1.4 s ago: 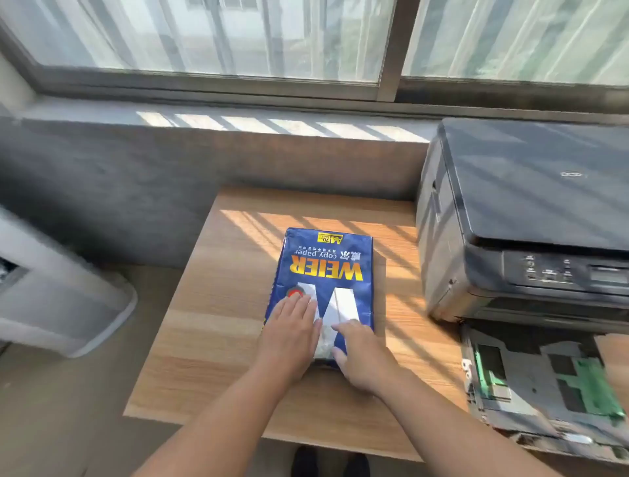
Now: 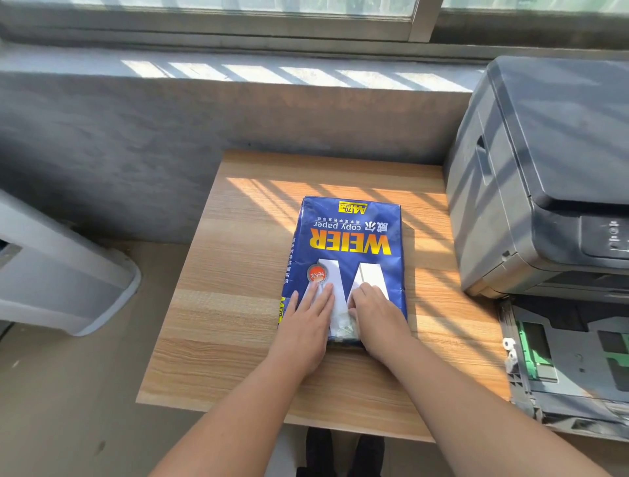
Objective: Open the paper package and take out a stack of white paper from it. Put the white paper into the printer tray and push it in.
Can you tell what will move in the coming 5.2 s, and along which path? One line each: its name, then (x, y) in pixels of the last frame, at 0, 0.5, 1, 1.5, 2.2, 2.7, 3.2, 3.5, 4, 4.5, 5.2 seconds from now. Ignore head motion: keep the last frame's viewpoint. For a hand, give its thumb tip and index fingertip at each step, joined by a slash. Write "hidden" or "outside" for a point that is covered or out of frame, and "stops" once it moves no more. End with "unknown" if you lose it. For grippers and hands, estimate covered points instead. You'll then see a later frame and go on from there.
stack of white paper: hidden hidden hidden hidden hidden (353, 367) (347, 377) (348, 397) (348, 421) outside outside
left hand: (323, 321)/(331, 287) (326, 318)/(332, 287) (329, 321)/(331, 292) (330, 322)/(330, 293) (330, 338)/(322, 299) (311, 334)/(303, 301) (294, 366)/(282, 341) (293, 371)/(295, 366) (297, 394)/(283, 361) outside/(304, 476) (621, 440)/(555, 381)
right hand: (355, 309)/(353, 305) (357, 421)/(348, 404) (378, 363)/(395, 351) (398, 361)/(403, 343) (388, 345)/(397, 345) (393, 386)/(387, 370) (381, 359)/(378, 362) (387, 403)/(378, 395) (398, 404)/(403, 414) (444, 472)/(434, 453) outside

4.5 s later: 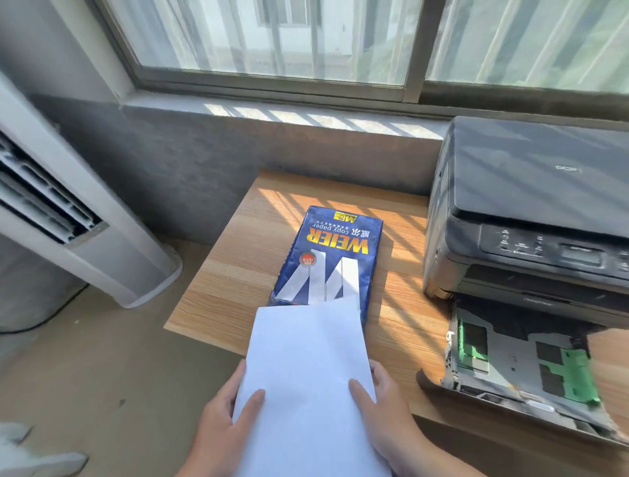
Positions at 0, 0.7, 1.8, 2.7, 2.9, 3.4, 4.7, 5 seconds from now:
stack of white paper: (308, 395) outside outside (624, 332) (620, 323) (623, 317) outside outside
left hand: (263, 394)/(257, 358) (490, 386)/(459, 348) (502, 380)/(494, 352) (469, 376)/(475, 356) (480, 379)/(486, 364) (479, 355)/(468, 334) (477, 352)/(468, 333) (519, 427)/(518, 399)
right hand: (353, 383)/(350, 371) (597, 420)/(586, 405) (587, 380)/(576, 365) (566, 355)/(561, 345) (559, 335)/(562, 327) (582, 356)/(594, 346) (586, 382)/(584, 385) (595, 455)/(585, 449)

